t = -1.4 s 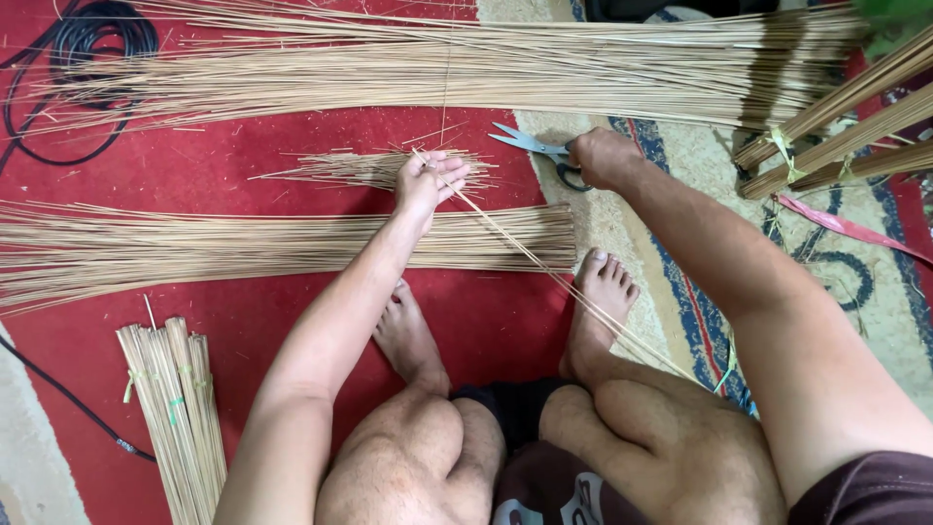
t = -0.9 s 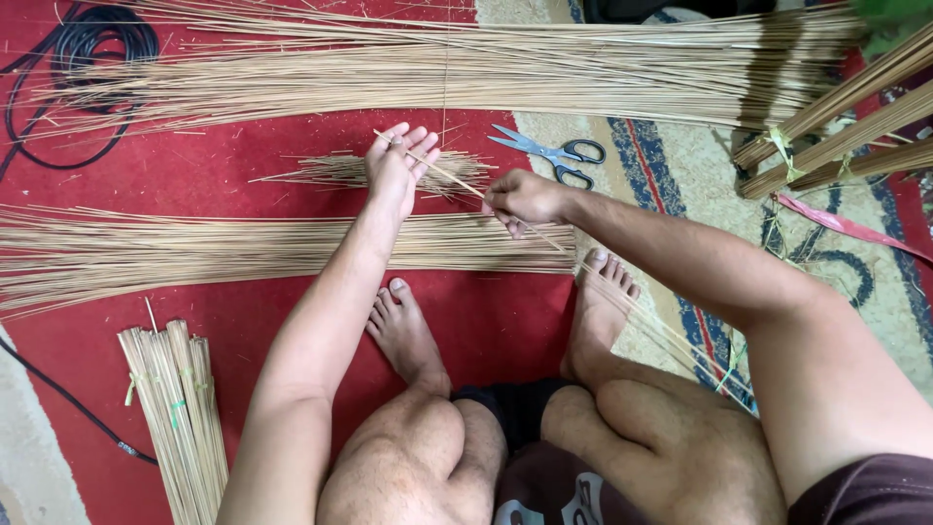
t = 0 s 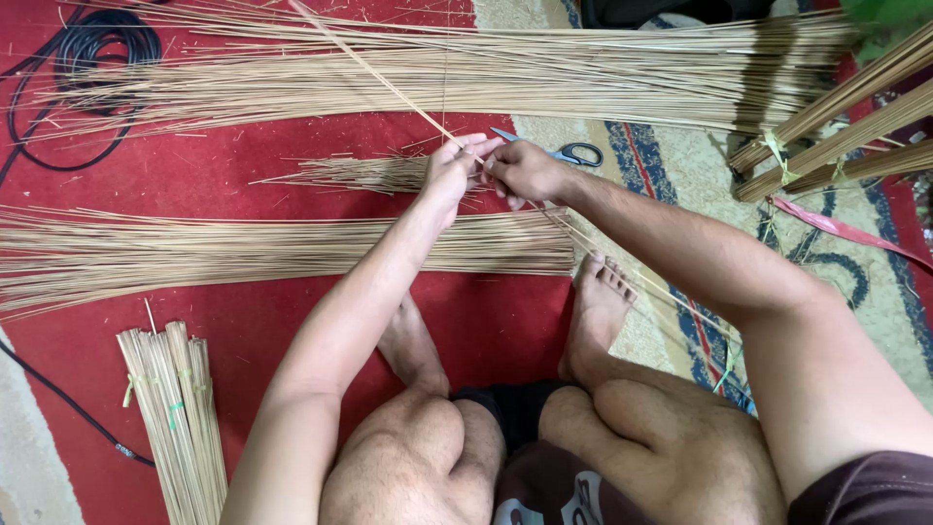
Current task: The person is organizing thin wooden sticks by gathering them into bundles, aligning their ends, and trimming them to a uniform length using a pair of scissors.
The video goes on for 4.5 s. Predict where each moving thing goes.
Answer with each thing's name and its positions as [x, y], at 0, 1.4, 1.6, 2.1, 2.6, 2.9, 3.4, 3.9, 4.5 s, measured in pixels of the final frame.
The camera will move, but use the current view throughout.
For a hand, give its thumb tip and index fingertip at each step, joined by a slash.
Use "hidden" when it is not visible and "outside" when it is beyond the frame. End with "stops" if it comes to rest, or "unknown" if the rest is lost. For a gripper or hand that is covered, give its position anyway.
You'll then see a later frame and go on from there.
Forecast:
few long thin wooden sticks: [493, 171] [491, 187] [459, 186] [427, 176] [388, 183] [340, 175] [314, 188] [292, 194] [302, 204]
left hand: [468, 147]/[480, 135] [480, 192]/[481, 189] [469, 184]/[468, 185] [473, 177]/[473, 183] [473, 182]/[469, 183] [444, 173]/[441, 174] [473, 177]/[472, 178] [450, 176]/[456, 180] [451, 203]/[454, 210]
right hand: [494, 165]/[491, 183] [498, 196]/[503, 204] [501, 192]/[506, 199] [501, 182]/[508, 189] [512, 181]/[518, 184] [528, 171]/[532, 174] [508, 177]/[512, 177] [568, 149]/[562, 156] [567, 199]/[559, 191]

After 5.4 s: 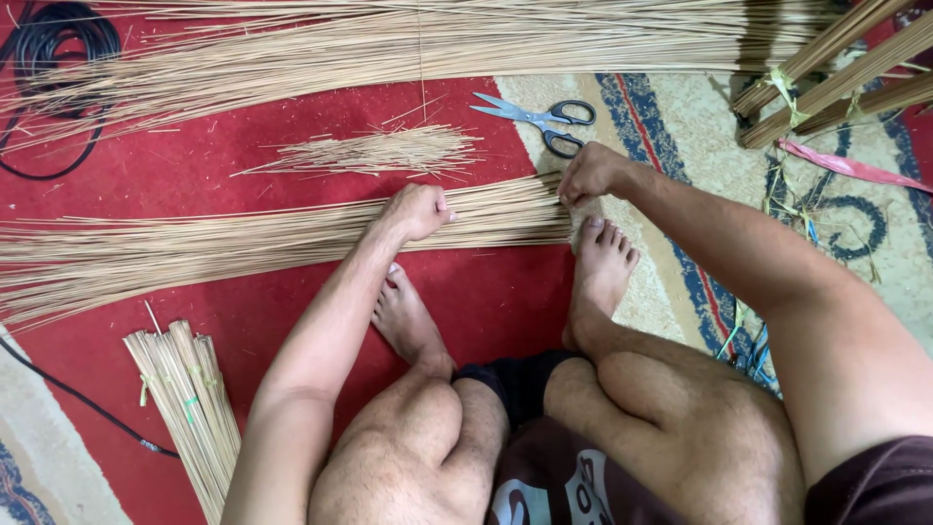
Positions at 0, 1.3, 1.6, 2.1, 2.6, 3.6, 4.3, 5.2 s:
short thin stick offcut: [421, 55] [424, 45] [418, 106] [363, 142] hidden hidden hidden hidden
left hand: [445, 221]/[441, 219] [450, 129]/[438, 101] [438, 120]/[426, 108] [360, 163]/[362, 161] [407, 90]/[407, 51] [426, 71]/[425, 60] [437, 74]/[425, 59] [426, 129]/[419, 127]
right hand: [562, 204]/[559, 188] [491, 142]/[494, 148] [504, 141]/[506, 146] [567, 129]/[574, 124] [512, 59]/[515, 62] [490, 52]/[491, 47] [497, 60]/[490, 53] [550, 118]/[554, 117]

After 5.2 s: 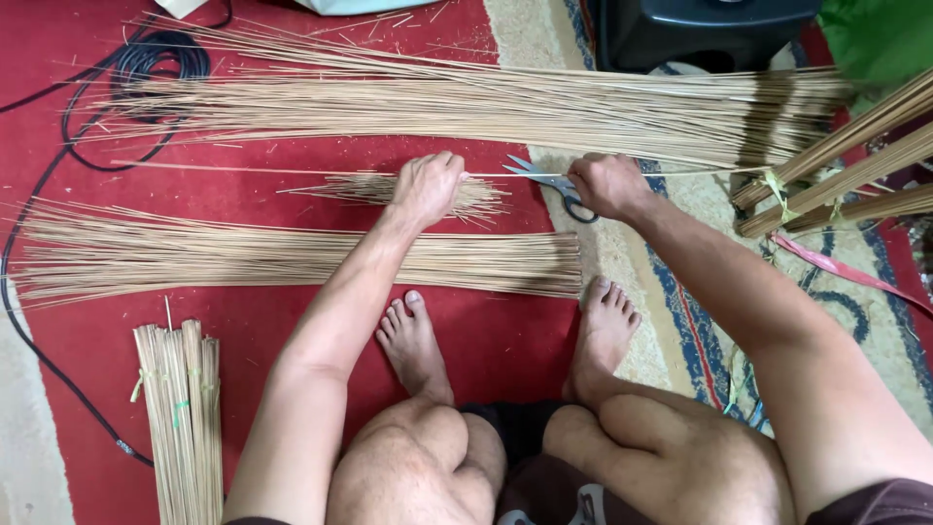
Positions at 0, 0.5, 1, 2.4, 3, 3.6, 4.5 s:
long thin wooden sticks: [445, 174] [356, 184] [332, 184] [305, 208] [321, 233] stops
left hand: [457, 177]/[450, 174] [464, 190]/[466, 191] [482, 196]/[487, 196] [475, 222]/[472, 225] [472, 238]/[468, 241] [470, 247]/[465, 250] [468, 251]/[465, 249]
right hand: [573, 181]/[577, 181] [547, 192]/[551, 192] [551, 204]/[556, 205] [576, 225]/[572, 220] [566, 235]/[564, 233] [566, 248]/[567, 244] [565, 248]/[569, 245]

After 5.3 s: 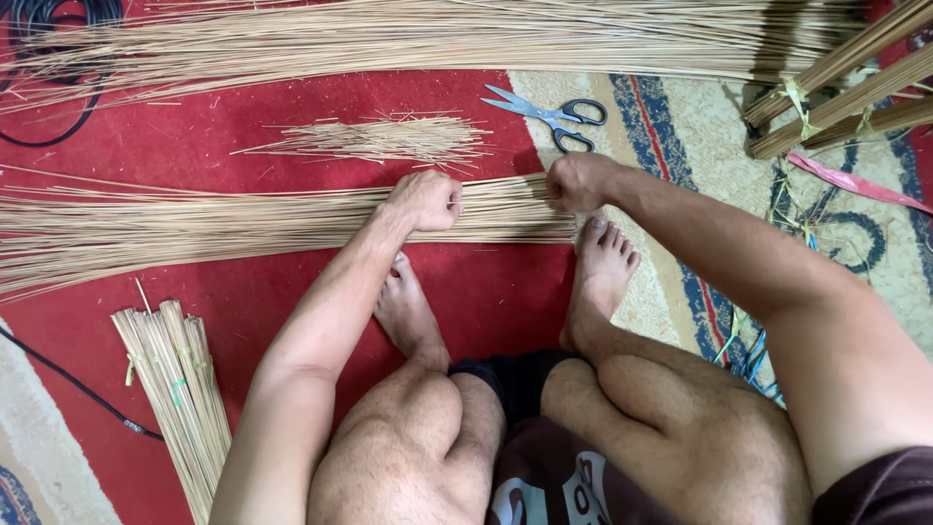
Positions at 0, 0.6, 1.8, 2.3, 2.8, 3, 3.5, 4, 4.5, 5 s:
long thin wooden sticks: [292, 195] [290, 185] [307, 211] [297, 161] [313, 133] [326, 123] [358, 124] [435, 141] [478, 155] [501, 168]
left hand: [454, 209]/[450, 210] [466, 160]/[456, 175] [445, 142]/[465, 152] [469, 170]/[476, 161] [452, 148]/[459, 146] [476, 160]/[485, 155] [463, 149]/[461, 153] [446, 147]/[441, 151] [473, 157]/[466, 159] [494, 163]/[485, 169]
right hand: [558, 209]/[562, 208] [576, 151]/[573, 139] [582, 69]/[582, 54] [507, 159]/[512, 163] [552, 151]/[556, 157] [516, 162]/[521, 170] [542, 172]/[549, 177] [557, 166]/[564, 173] [526, 176]/[531, 188] [516, 180]/[521, 191]

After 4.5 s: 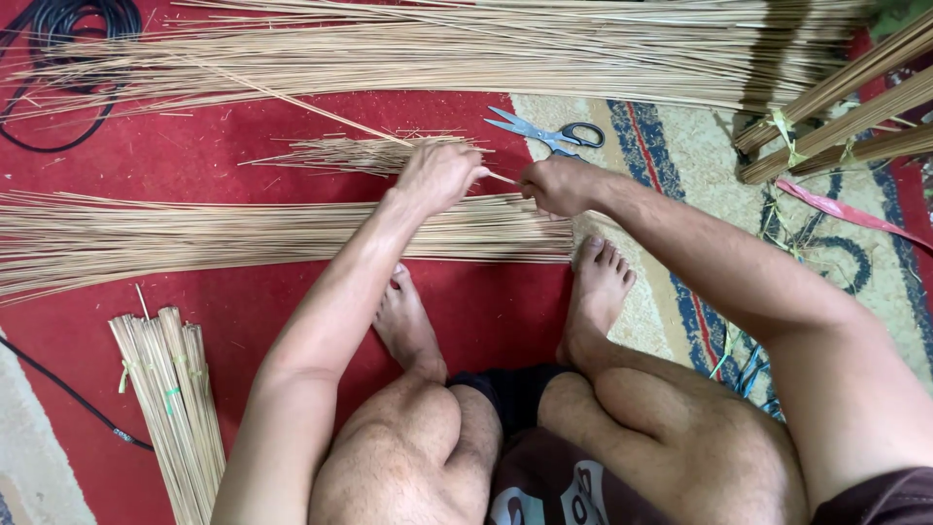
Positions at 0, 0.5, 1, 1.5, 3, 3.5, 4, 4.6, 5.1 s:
black-handled scissors: [547, 137] [547, 137] [547, 137] [547, 137] [545, 127] [538, 132] [498, 147] [495, 150] [501, 168]
long thin wooden sticks: [481, 171] [503, 183] [540, 203] [563, 216] [538, 269] [536, 266] [540, 273] [540, 278] [532, 283]
left hand: [476, 173]/[469, 174] [497, 179]/[487, 184] [490, 181]/[475, 186] [471, 162]/[460, 168] [434, 150]/[442, 142] [441, 155]/[450, 149] [445, 159]/[454, 152] [452, 178]/[463, 167] [455, 187]/[461, 185]
right hand: [528, 192]/[533, 203] [518, 196]/[522, 206] [516, 199]/[518, 212] [520, 196]/[519, 209] [573, 151]/[585, 118] [548, 165]/[558, 148] [511, 169]/[537, 159] [497, 170]/[537, 166] [505, 185]/[536, 185]

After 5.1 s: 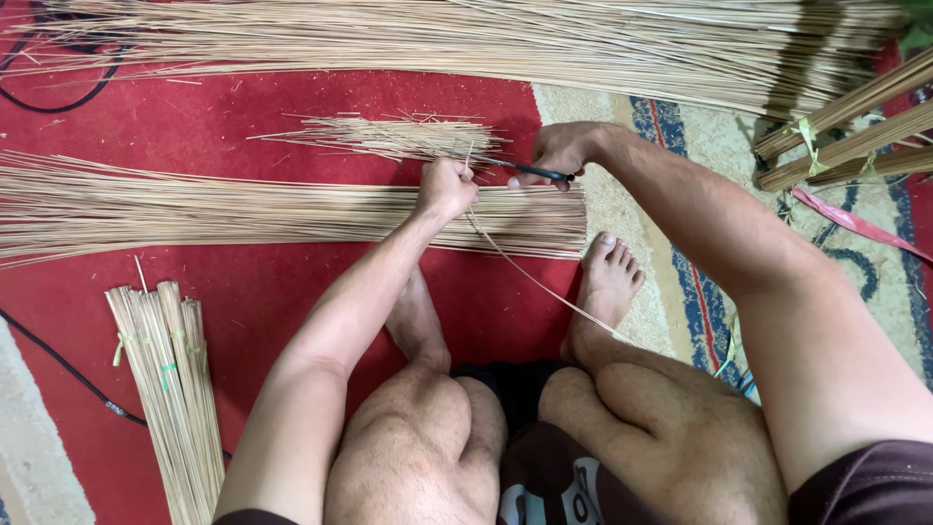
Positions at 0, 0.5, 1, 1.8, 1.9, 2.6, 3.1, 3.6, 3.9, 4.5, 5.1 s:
black-handled scissors: [522, 168] [542, 128] [552, 123] [557, 134] stops
long thin wooden sticks: [542, 284] [541, 273] [565, 260] [546, 223] [536, 208] [521, 185] [510, 182] [502, 181] [462, 166] [406, 162] [353, 161]
left hand: [468, 183]/[475, 181] [461, 169]/[471, 167] [446, 138]/[453, 133] [428, 109]/[441, 100] [407, 107]/[422, 98] [487, 159]/[473, 170] [463, 165]/[462, 167] [488, 179]/[486, 179] [451, 161]/[443, 165] [456, 167]/[453, 172] [480, 177]/[479, 181]
right hand: [524, 185]/[555, 187] [544, 160]/[570, 152] [556, 150]/[573, 147] [495, 176]/[492, 194] [503, 180]/[499, 197] [514, 179]/[512, 196] [507, 182]/[509, 200] [504, 183]/[507, 199] [534, 183]/[541, 192] [528, 180]/[536, 190] [511, 182]/[517, 188]

